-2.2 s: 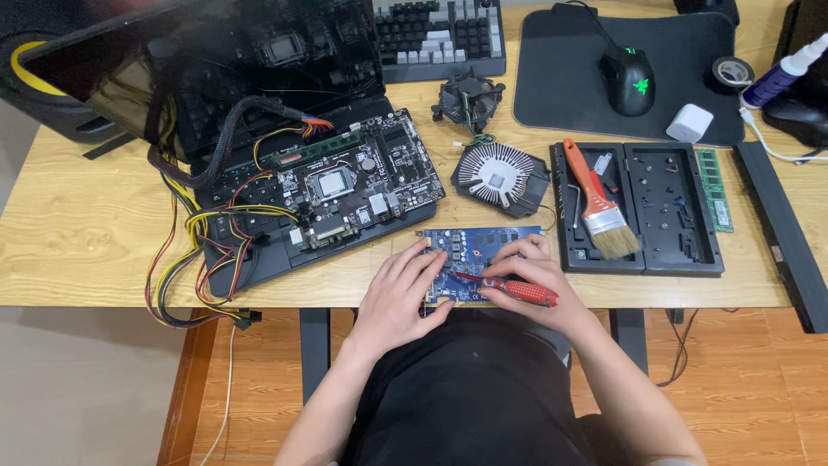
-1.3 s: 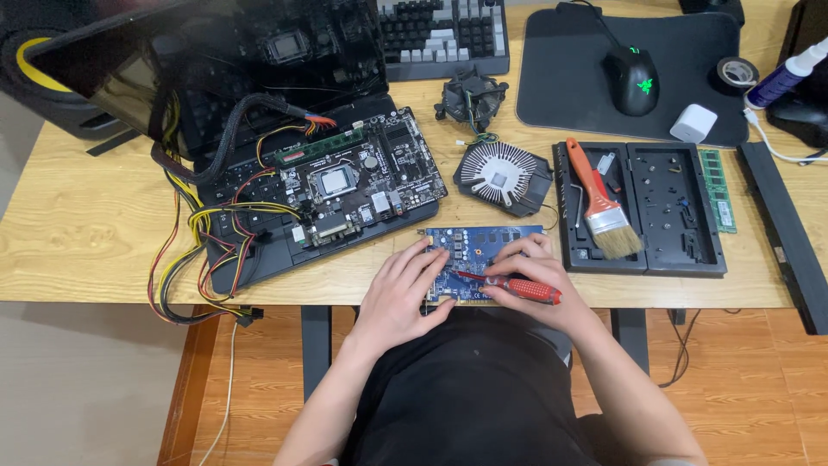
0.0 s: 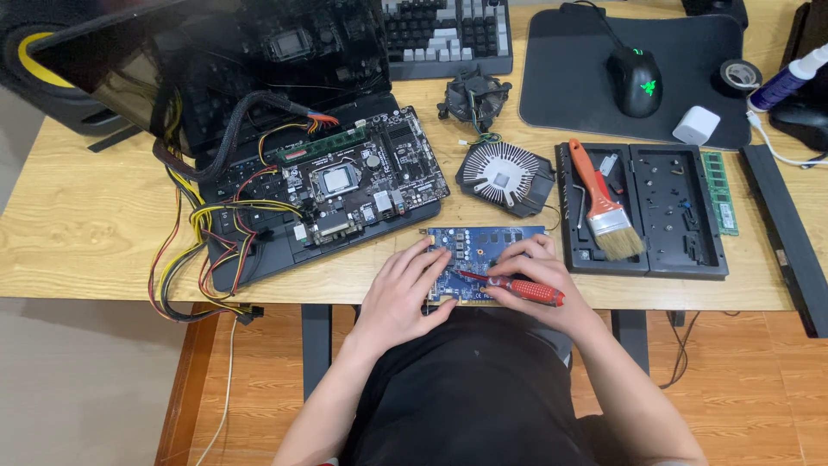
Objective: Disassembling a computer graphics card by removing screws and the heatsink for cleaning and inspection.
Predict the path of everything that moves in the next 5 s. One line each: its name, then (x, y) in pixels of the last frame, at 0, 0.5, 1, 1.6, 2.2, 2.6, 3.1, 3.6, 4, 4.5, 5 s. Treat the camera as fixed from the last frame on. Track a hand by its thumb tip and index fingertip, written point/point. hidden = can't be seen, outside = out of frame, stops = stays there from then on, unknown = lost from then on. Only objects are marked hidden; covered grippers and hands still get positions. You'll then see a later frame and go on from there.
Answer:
red-handled screwdriver: (524, 289) (523, 288) (523, 288) (524, 288) (532, 291) (544, 289) (526, 293) stops
left hand: (451, 302)/(446, 252) (451, 302)/(447, 252) (451, 302)/(447, 254) (450, 302)/(447, 254) (454, 309)/(451, 270) (457, 308)/(446, 293) (424, 272)/(425, 251) (428, 276)/(429, 261) stops
right hand: (487, 297)/(492, 275) (486, 296)/(492, 275) (486, 296)/(492, 275) (487, 295)/(492, 275) (494, 296)/(500, 278) (506, 298)/(509, 285) (491, 296)/(497, 281) stops

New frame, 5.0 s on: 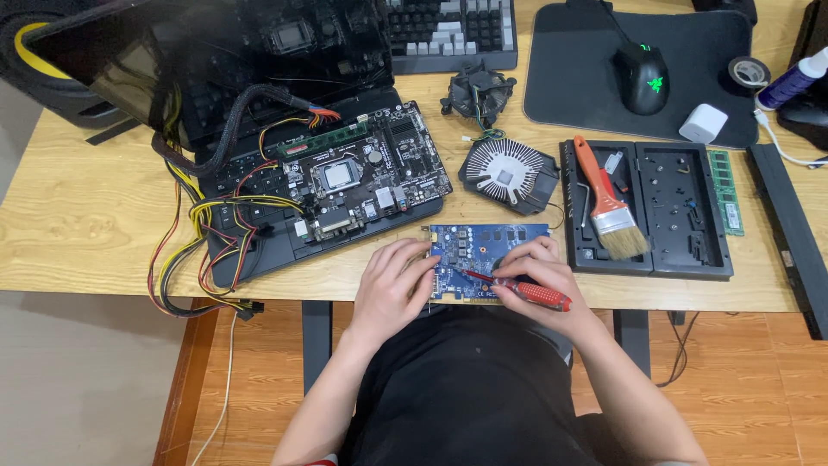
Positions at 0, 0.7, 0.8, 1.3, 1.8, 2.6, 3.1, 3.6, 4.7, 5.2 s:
red-handled screwdriver: (529, 291) (528, 290) (530, 291) (530, 289) (528, 289) (526, 291) (526, 291) (525, 290) (553, 289) (541, 281)
left hand: (430, 274)/(432, 258) (430, 274)/(432, 259) (430, 274)/(432, 258) (430, 273)/(432, 258) (430, 274)/(432, 258) (430, 273)/(433, 258) (430, 273)/(432, 259) (430, 275)/(433, 259) (420, 276)/(416, 272) (424, 271)/(422, 263)
right hand: (495, 292)/(502, 278) (494, 292)/(500, 278) (494, 292)/(500, 278) (493, 293)/(499, 278) (493, 293)/(499, 278) (492, 293)/(498, 278) (492, 294)/(498, 278) (491, 294)/(498, 278) (525, 293)/(527, 283) (528, 277)/(534, 267)

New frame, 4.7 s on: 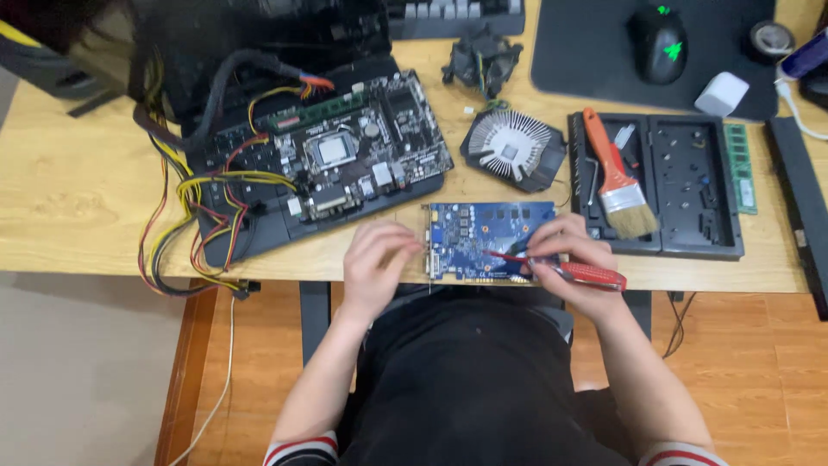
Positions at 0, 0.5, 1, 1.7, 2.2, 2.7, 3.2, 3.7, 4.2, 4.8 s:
red-handled screwdriver: (569, 269) (570, 264) (655, 146) (619, 148) stops
graphics card heatsink with black fan shroud: (514, 148) (514, 148) (514, 148) (514, 148) (517, 145) (554, 169) (496, 274) (486, 229) (543, 264) (625, 245)
left hand: (421, 251)/(417, 248) (425, 247)/(423, 238) (428, 243)/(429, 227) (426, 244)/(422, 237) (427, 238)/(426, 218) (401, 235)/(387, 197) (473, 347)/(442, 219) (428, 263)/(431, 176) (514, 326)/(466, 207) (509, 319)/(469, 206)
right hand: (530, 270)/(533, 260) (533, 254)/(539, 243) (672, 154)/(652, 130) (568, 151)/(576, 126) (509, 188)/(523, 104) (556, 223)/(570, 113) (515, 333)/(499, 222) (553, 256)/(545, 222) (514, 325)/(552, 183) (576, 308)/(628, 168)

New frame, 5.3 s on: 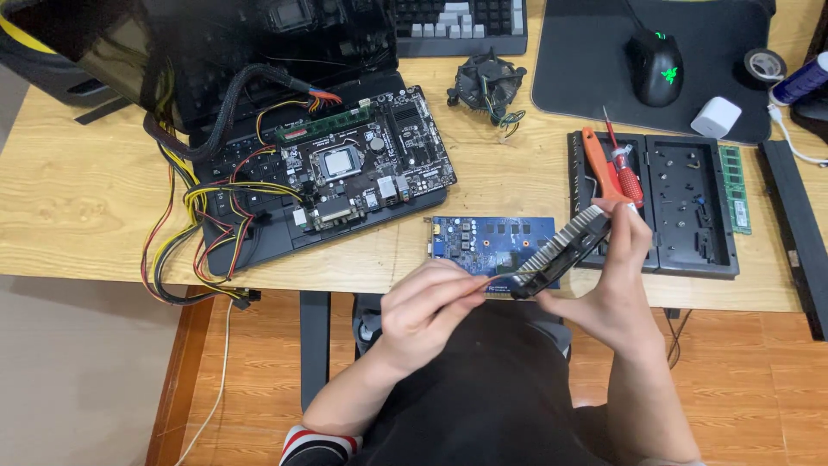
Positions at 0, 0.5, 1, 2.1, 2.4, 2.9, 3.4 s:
graphics card heatsink with black fan shroud: (565, 252) (589, 235) (557, 260) (508, 274) (511, 266) (527, 254) (523, 254)
left hand: (486, 301)/(479, 280) (488, 280)/(471, 228) (535, 324)/(503, 208) (453, 327)/(450, 260) (451, 322)/(445, 261) (446, 295)/(450, 283) (442, 297)/(452, 302)
right hand: (540, 288)/(625, 204) (576, 298)/(568, 189) (544, 318)/(541, 216) (527, 323)/(499, 237) (530, 315)/(507, 228) (540, 305)/(527, 213) (535, 307)/(522, 215)

